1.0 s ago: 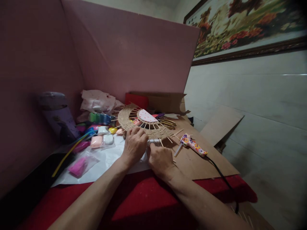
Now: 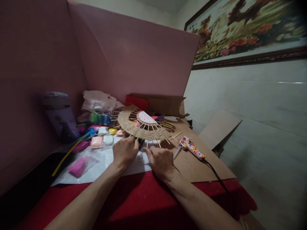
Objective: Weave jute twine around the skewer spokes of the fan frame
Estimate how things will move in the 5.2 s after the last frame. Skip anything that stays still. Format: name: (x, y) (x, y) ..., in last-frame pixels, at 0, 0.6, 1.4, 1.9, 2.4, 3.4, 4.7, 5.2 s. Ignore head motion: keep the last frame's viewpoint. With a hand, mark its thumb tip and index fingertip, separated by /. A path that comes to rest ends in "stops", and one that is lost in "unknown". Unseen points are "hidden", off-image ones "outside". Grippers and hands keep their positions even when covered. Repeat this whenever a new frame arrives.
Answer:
floral patterned hot glue gun: (190, 147) (190, 147) (190, 147) (190, 147) (190, 147) (190, 147) (166, 149) (165, 147)
left hand: (137, 139)/(133, 145) (137, 139)/(132, 142) (150, 147)/(146, 149) (149, 146)/(147, 148) (148, 147)/(146, 148) (148, 141)/(146, 144) stops
right hand: (146, 148)/(151, 154) (153, 152)/(155, 154) (153, 162)/(150, 159) (153, 162)/(151, 159) (153, 163)/(150, 160) (174, 147)/(176, 150) (165, 149)/(161, 156) (161, 148)/(159, 156)

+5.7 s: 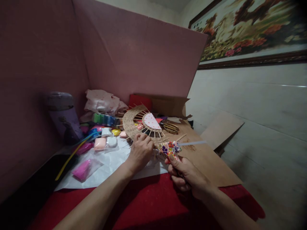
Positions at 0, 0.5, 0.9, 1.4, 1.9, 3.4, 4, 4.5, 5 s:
floral patterned hot glue gun: (172, 152) (172, 152) (173, 153) (173, 154) (173, 154) (173, 153) (174, 153) (176, 152) (190, 150)
right hand: (169, 154)/(167, 163) (168, 154)/(168, 164) (169, 156)/(169, 166) (170, 155)/(169, 166) (170, 156)/(169, 166) (169, 156)/(169, 166) (172, 156)/(170, 166) (176, 153)/(172, 162) unknown

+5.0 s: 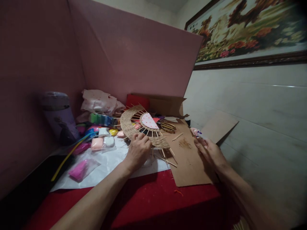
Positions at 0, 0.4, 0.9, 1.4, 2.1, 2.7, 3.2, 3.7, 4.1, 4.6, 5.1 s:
floral patterned hot glue gun: (185, 148) (192, 147) (196, 149) stops
left hand: (152, 144)/(150, 146) (152, 144)/(150, 146) (153, 146)/(150, 147) (152, 146)/(150, 147) (153, 146)/(151, 147) (153, 146)/(152, 148) (154, 147)/(152, 148) (154, 149)/(152, 151) (154, 149)/(153, 151) (154, 149)/(156, 150) (153, 148)/(157, 147)

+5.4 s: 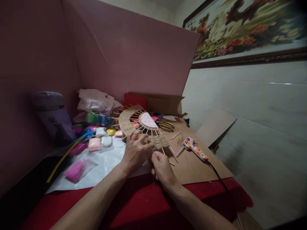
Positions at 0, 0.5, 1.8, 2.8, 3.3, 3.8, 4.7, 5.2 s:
left hand: (149, 146)/(154, 144) (150, 145)/(154, 143) (148, 145)/(154, 145) (152, 148)/(157, 149) (148, 142)/(150, 143) (155, 146)/(158, 146) (145, 139)/(145, 143) (115, 123)/(117, 133)

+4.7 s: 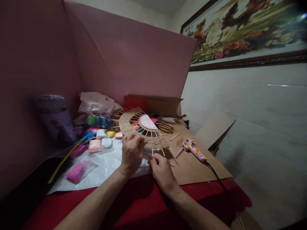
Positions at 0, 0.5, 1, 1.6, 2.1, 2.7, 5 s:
semicircular fan frame with skewer spokes and woven jute: (142, 130) (142, 131) (142, 130) (143, 130) (143, 130) (142, 130) (162, 133)
left hand: (145, 140)/(144, 144) (115, 125)/(118, 135) (110, 127)/(112, 133) (127, 134)/(128, 138) (128, 136)/(128, 140) (131, 137)/(130, 132) (142, 141)/(139, 148)
right hand: (150, 154)/(151, 166) (148, 158)/(152, 167) (164, 115)/(164, 125) (162, 125)/(166, 133) (163, 126)/(166, 134) (164, 126)/(165, 134) (167, 128)/(165, 124)

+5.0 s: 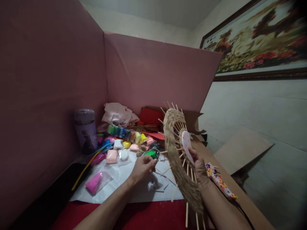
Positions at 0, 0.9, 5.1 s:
semicircular fan frame with skewer spokes and woven jute: (180, 153) (170, 153) hidden
left hand: (159, 160)/(155, 167) (141, 144)/(140, 152) (170, 143)/(170, 142)
right hand: (186, 148)/(184, 142) (181, 147)/(177, 144) unknown

